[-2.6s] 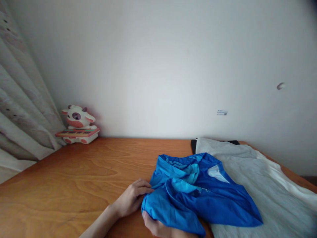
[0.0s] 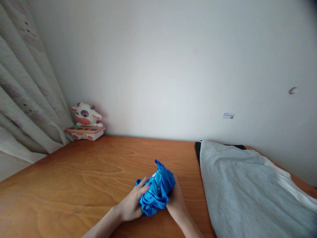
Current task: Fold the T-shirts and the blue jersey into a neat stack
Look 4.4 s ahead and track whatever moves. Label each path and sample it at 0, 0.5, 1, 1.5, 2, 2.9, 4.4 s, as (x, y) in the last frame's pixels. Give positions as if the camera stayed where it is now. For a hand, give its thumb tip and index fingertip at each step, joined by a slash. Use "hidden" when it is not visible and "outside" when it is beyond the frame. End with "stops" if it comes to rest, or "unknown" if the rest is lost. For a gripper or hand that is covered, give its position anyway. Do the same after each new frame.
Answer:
blue jersey: (158, 188) (95, 153) (91, 160) (76, 169) stops
light grey T-shirt: (248, 190) (248, 190) (248, 190) (248, 190) (248, 190) (248, 190) (256, 194)
left hand: (152, 204)/(161, 193) (105, 163)/(98, 158) (101, 164)/(96, 163) (107, 167)/(107, 158) (146, 176)/(152, 173) (156, 186)/(159, 181) (156, 187)/(159, 181)
right hand: (156, 189)/(160, 177) (164, 183)/(162, 183) (163, 184)/(161, 185) (162, 183)/(161, 184) (169, 178)/(168, 177) (239, 188)/(214, 180) (205, 172)/(205, 176)

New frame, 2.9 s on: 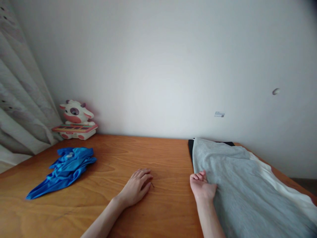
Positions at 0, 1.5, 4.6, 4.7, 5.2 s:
light grey T-shirt: (243, 188) (240, 185) hidden (68, 149) (57, 170)
right hand: (226, 182)/(204, 175) (197, 168)/(197, 172) (158, 177)/(156, 177) (157, 178)/(156, 178) (153, 184)/(152, 184)

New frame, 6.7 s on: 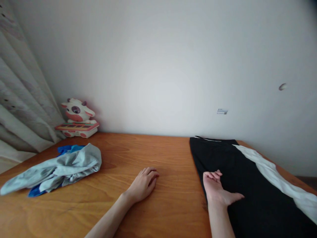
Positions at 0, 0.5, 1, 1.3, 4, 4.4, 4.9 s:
black T-shirt: (237, 185) (237, 185) (239, 185) (223, 183) (153, 169) (153, 165) (84, 133)
left hand: (154, 179)/(159, 176) (155, 179)/(159, 177) (154, 179)/(159, 177) (154, 179)/(159, 176) (150, 178)/(152, 171) (148, 172)/(147, 163) (93, 148)/(85, 135)
right hand: (248, 191)/(223, 174) (232, 184)/(225, 174) (224, 173)/(211, 171) (190, 166)/(184, 181) (157, 178)/(159, 168) (159, 178)/(162, 165) (157, 176)/(157, 173)

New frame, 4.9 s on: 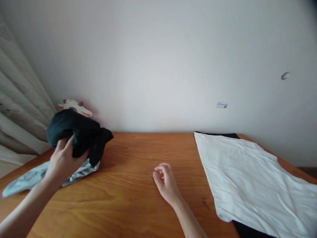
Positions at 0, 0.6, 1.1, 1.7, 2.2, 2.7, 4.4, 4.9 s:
black T-shirt: (79, 134) (73, 146) (69, 150) stops
white T-shirt with dark print: (248, 182) (248, 182) (248, 182) (248, 182) (248, 182) (248, 182) hidden (212, 179)
left hand: (90, 148)/(81, 136) (74, 143)/(67, 140) (81, 145)/(70, 137) (156, 179)/(159, 170) (156, 180)/(158, 171) (156, 180)/(158, 171) (154, 178)/(152, 159) (151, 168)/(159, 173)
right hand: (156, 174)/(155, 170) (154, 175)/(153, 176) (153, 175)/(153, 176) (167, 164)/(166, 164) (227, 170)/(211, 168) (249, 183)/(224, 170) unknown

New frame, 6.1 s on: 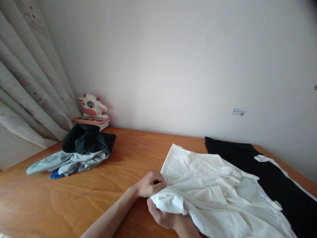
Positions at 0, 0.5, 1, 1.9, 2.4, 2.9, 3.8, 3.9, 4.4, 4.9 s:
white T-shirt with dark print: (215, 192) (212, 188) (172, 168) (170, 175) (161, 173) (167, 184) (101, 112) (96, 116) (91, 152) (92, 153)
left hand: (169, 184)/(163, 192) (148, 156)/(151, 163) (125, 149)/(127, 153) (158, 177)/(162, 171) (149, 157)/(153, 165) (170, 188)/(167, 165) (105, 106)/(82, 94) (98, 112)/(79, 99) (97, 148)/(88, 137) (99, 140)/(88, 131)
right hand: (149, 200)/(149, 204) (152, 189)/(151, 183) (202, 168)/(190, 157) unknown

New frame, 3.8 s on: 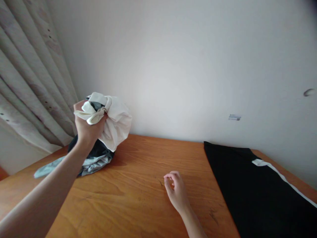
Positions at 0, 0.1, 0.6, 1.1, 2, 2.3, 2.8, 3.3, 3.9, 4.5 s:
white T-shirt with dark print: (106, 119) (102, 123) (95, 156) (96, 157) (94, 161) stops
black T-shirt with white trim: (260, 192) (260, 192) (260, 192) (260, 192) (260, 192) (260, 192) (260, 192) (259, 195) (246, 193) (238, 194)
left hand: (110, 114)/(90, 104) (103, 119)/(88, 108) (100, 152)/(92, 142) (103, 145)/(93, 136) (161, 178)/(164, 173) stops
right hand: (165, 177)/(165, 179) (166, 178)/(164, 180) (163, 183)/(161, 185) (163, 184)/(161, 186) (163, 184)/(161, 186) (172, 175)/(171, 173) (255, 200)/(226, 177) (233, 188)/(228, 177) (212, 175)/(206, 169) (196, 175)/(190, 171)

